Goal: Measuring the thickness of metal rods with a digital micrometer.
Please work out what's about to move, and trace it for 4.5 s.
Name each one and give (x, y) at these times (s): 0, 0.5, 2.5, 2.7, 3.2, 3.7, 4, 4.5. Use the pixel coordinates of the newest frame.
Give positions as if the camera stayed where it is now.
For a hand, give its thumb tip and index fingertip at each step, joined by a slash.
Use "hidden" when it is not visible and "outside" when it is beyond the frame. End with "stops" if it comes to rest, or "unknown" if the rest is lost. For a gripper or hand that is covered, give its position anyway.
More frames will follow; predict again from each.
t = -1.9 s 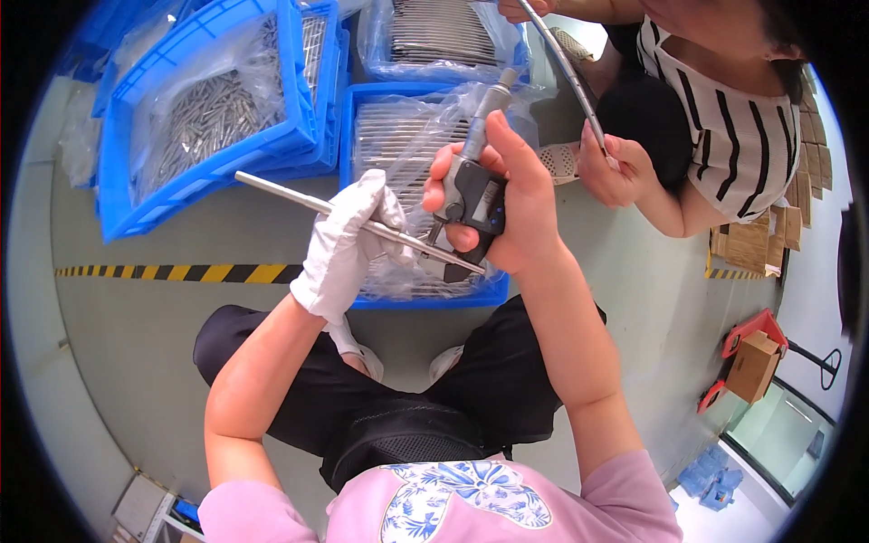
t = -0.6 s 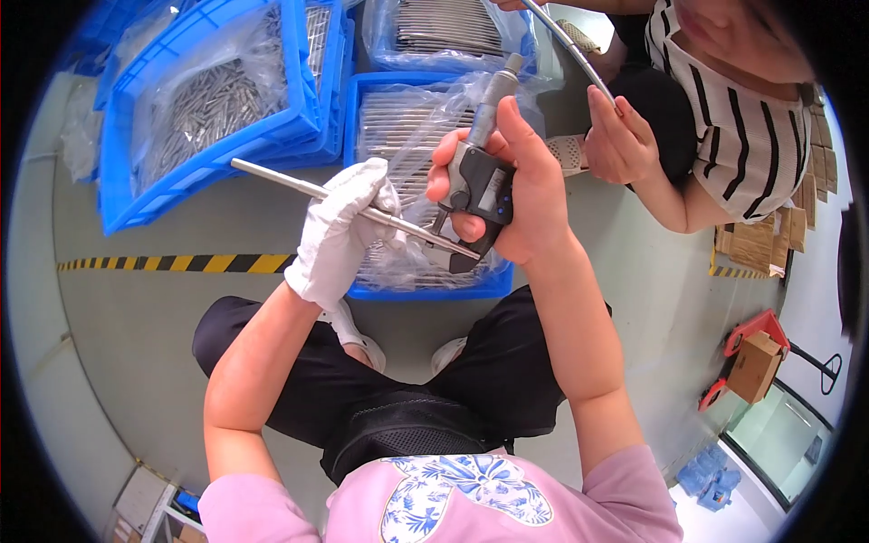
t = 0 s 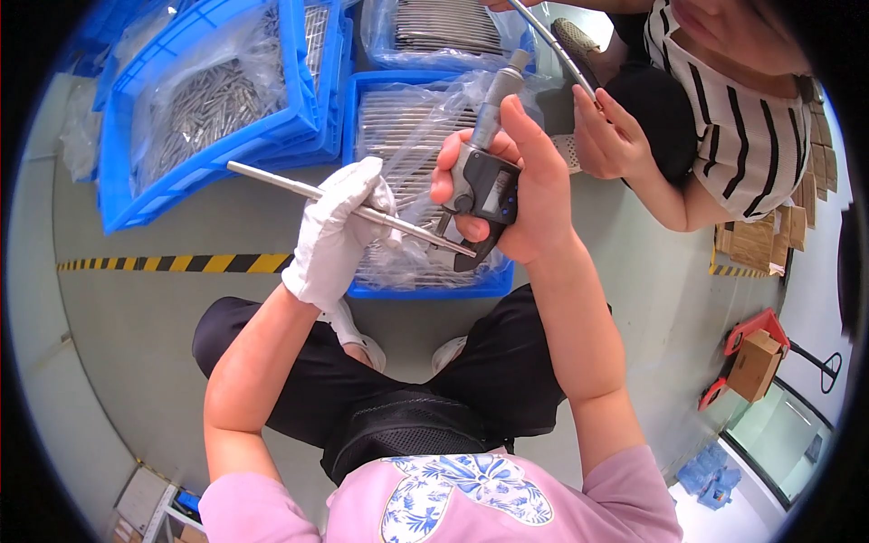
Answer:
long steel rod: (353, 208) (346, 208) (342, 212) (345, 210) (352, 215) (353, 218) (354, 219) (339, 220)
black and grey digital micrometer: (486, 181) (480, 178) (476, 176) (478, 176) (474, 178) (468, 178) (467, 180) (451, 174)
left hand: (366, 163)/(373, 195) (353, 168)/(371, 189) (354, 183)/(368, 202) (356, 181)/(367, 201) (367, 194)/(385, 201) (370, 199)/(386, 203) (374, 198)/(385, 208) (360, 199)/(377, 207)
right hand: (521, 96)/(449, 152) (514, 100)/(444, 148) (507, 93)/(436, 152) (505, 95)/(434, 155) (501, 97)/(435, 155) (501, 96)/(429, 153) (496, 97)/(428, 158) (473, 95)/(411, 154)

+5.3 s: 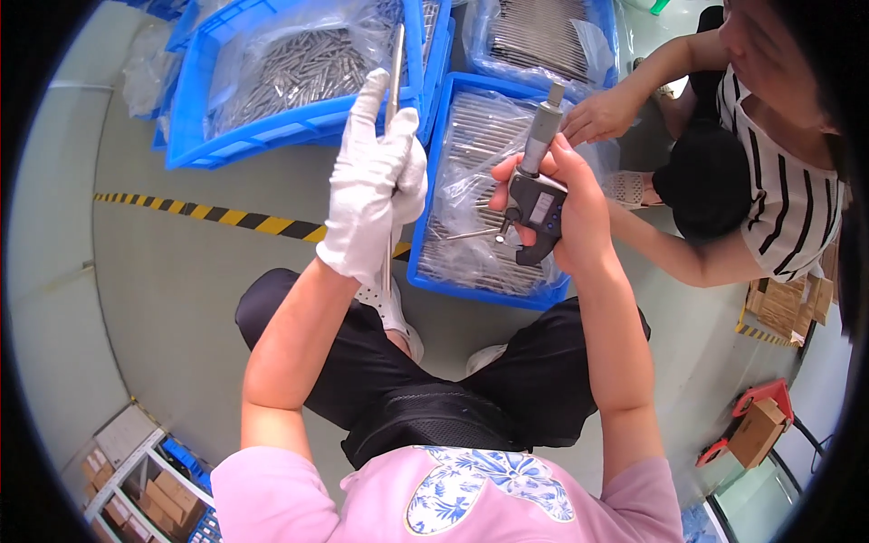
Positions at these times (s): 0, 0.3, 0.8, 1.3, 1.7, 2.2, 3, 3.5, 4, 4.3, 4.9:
long steel rod: (390, 157) (386, 168) (470, 193) (475, 203) (479, 204) (481, 203) (464, 204) (455, 199) (453, 197) stops
black and grey digital micrometer: (536, 194) (543, 198) (573, 199) (572, 194) (577, 192) (578, 186) (566, 194) stops
left hand: (408, 118)/(408, 88) (380, 94)/(385, 159) (468, 138)/(488, 198) (484, 150)/(502, 210) (487, 156)/(505, 206) (496, 167)/(510, 185) (487, 174)/(499, 198) (476, 167)/(487, 201) (471, 167)/(482, 195) (463, 161)/(473, 189) (459, 168)/(476, 176)
right hand: (563, 134)/(501, 173) (576, 137)/(509, 175) (619, 142)/(548, 163) (605, 141)/(548, 156) (619, 132)/(553, 158) (620, 123)/(548, 155) (606, 132)/(538, 163) stops

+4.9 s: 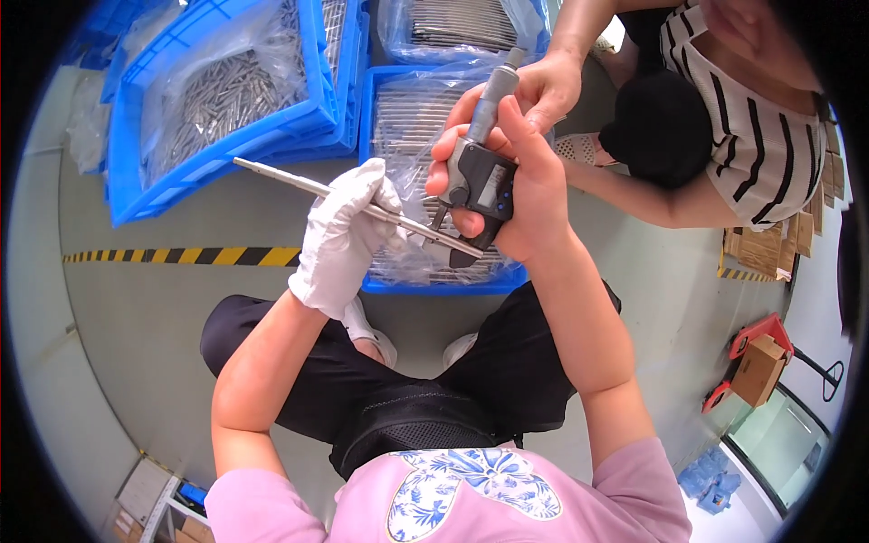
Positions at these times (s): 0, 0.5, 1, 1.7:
long steel rod: (360, 205) (352, 194) (348, 188) (282, 150)
black and grey digital micrometer: (481, 175) (491, 174) (484, 164) (499, 135)
left hand: (365, 174)/(387, 176) (356, 161)/(379, 171) (354, 155)/(375, 168) (274, 105)/(305, 129)
right hand: (516, 94)/(439, 149) (525, 88)/(454, 145) (516, 84)/(447, 132) (514, 90)/(470, 110)

